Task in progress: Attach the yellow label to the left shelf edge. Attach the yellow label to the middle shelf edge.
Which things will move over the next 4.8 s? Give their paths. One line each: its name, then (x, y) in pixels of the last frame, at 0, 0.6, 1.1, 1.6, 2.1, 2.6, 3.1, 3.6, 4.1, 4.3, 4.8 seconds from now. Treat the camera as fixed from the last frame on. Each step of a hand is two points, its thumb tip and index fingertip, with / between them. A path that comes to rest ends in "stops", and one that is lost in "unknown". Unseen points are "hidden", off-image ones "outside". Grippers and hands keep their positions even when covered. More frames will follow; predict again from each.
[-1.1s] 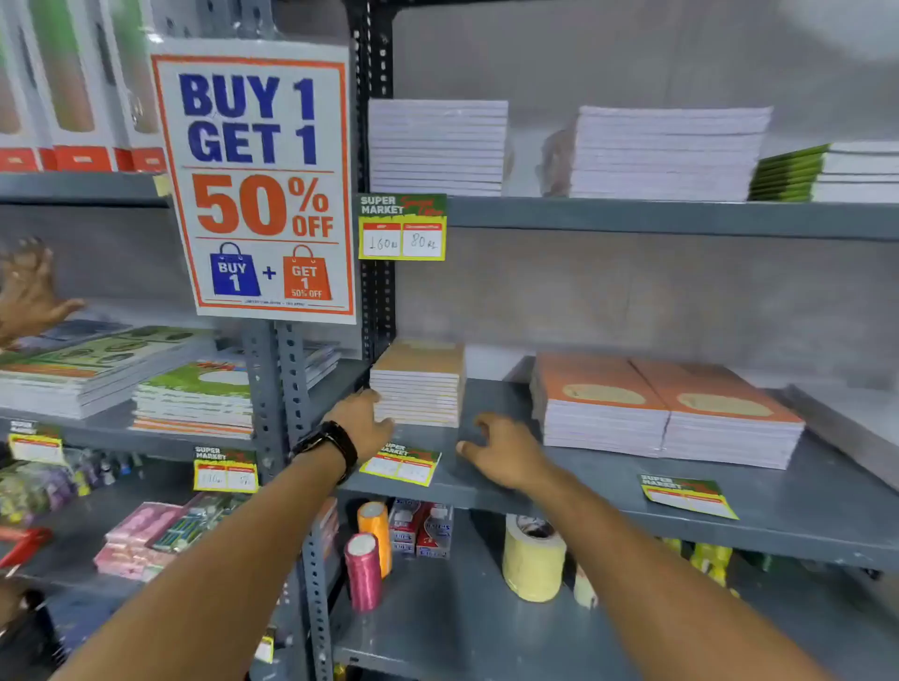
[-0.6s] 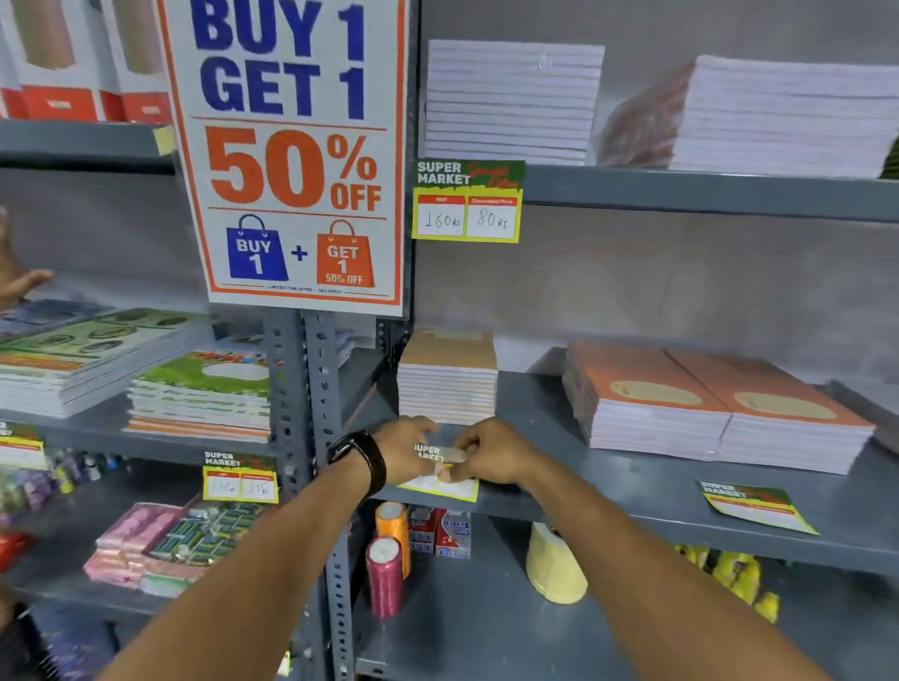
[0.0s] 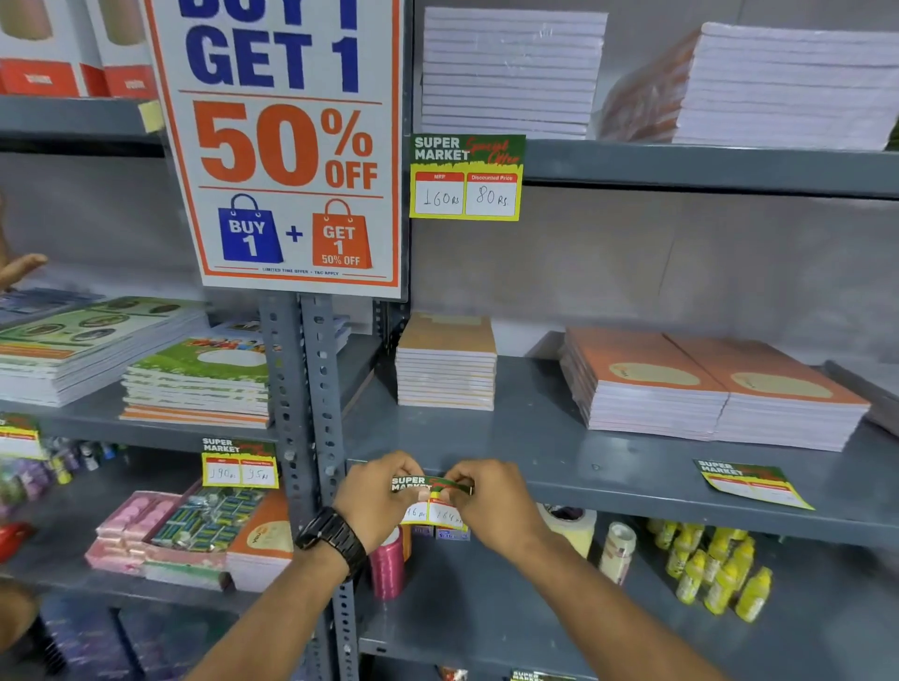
yellow and green price label: (430, 503) (433, 494) (426, 490) (479, 501) stops
yellow and green price label: (754, 484) (754, 484) (754, 484) (754, 484) (751, 482) (745, 479) (781, 537) (768, 526) (761, 527) (761, 526) (813, 536)
left hand: (425, 491)/(419, 484) (420, 482)/(414, 476) (415, 476)/(407, 457) (489, 476)/(482, 454) (742, 469)/(725, 447) (748, 472)/(742, 457) (786, 527)/(778, 513) (763, 514)/(757, 505) (758, 513)/(748, 502) (754, 512)/(751, 496) (829, 507)/(812, 477)
right hand: (447, 490)/(442, 488) (452, 481)/(460, 479) (438, 470)/(459, 456) (513, 471)/(540, 480) (779, 481)/(777, 464) (778, 488)/(772, 474) (807, 536)/(816, 542) (790, 524)/(797, 523) (796, 531)/(792, 514) (775, 524)/(784, 509) (866, 513)/(868, 510)

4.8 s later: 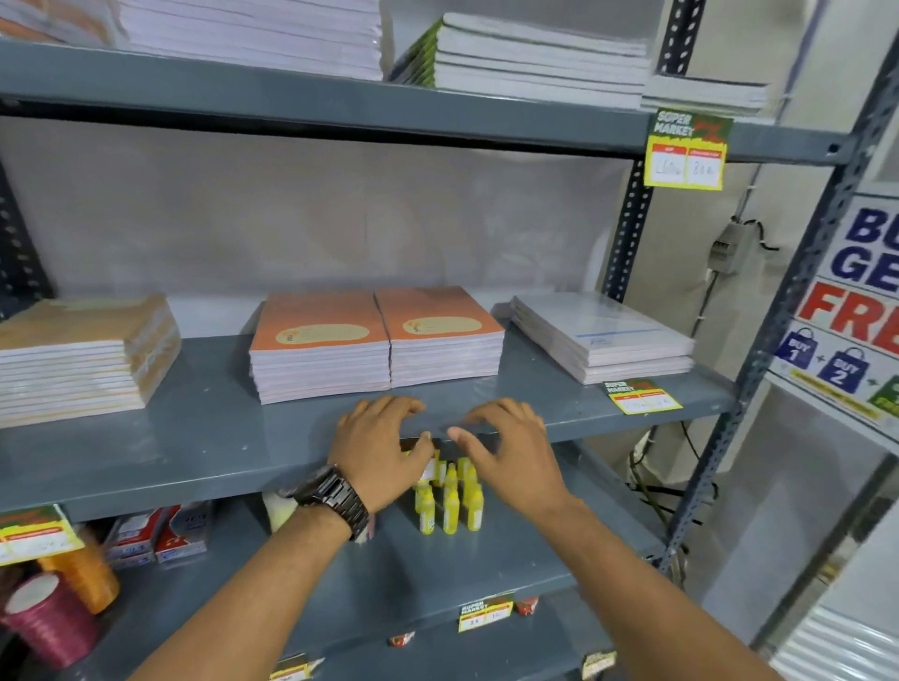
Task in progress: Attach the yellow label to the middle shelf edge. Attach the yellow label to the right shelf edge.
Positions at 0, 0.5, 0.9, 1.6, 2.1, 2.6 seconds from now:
yellow and green price label: (642, 397) (623, 399) (609, 401) (629, 442) (623, 431) (619, 433)
left hand: (426, 434)/(423, 408) (615, 392)/(590, 386) (618, 382)/(599, 390) (655, 428)/(653, 430) (647, 415)/(638, 417) (649, 411)/(631, 404)
right hand: (454, 431)/(465, 426) (662, 385)/(670, 380) (651, 392)/(652, 376) (676, 427)/(670, 420) (670, 418)/(676, 408) (656, 418)/(668, 405)

